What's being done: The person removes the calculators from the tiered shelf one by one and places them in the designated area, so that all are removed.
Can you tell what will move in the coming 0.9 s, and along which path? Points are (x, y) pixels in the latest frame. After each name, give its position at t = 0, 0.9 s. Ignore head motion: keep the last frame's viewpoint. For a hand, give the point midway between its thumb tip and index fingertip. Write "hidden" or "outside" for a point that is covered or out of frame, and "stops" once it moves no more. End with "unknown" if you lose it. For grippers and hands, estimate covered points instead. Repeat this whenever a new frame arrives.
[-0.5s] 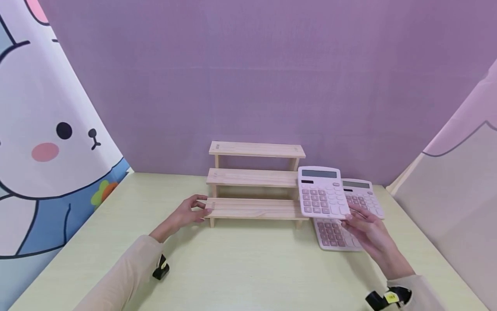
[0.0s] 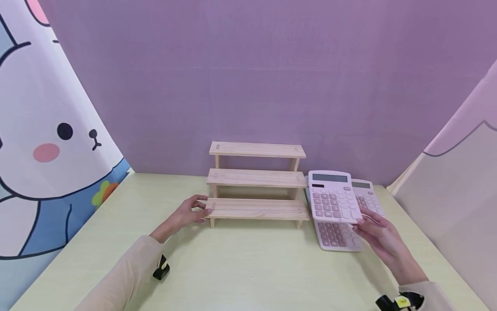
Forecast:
pink calculator: (334, 197) (352, 206)
right hand: (358, 217) (377, 226)

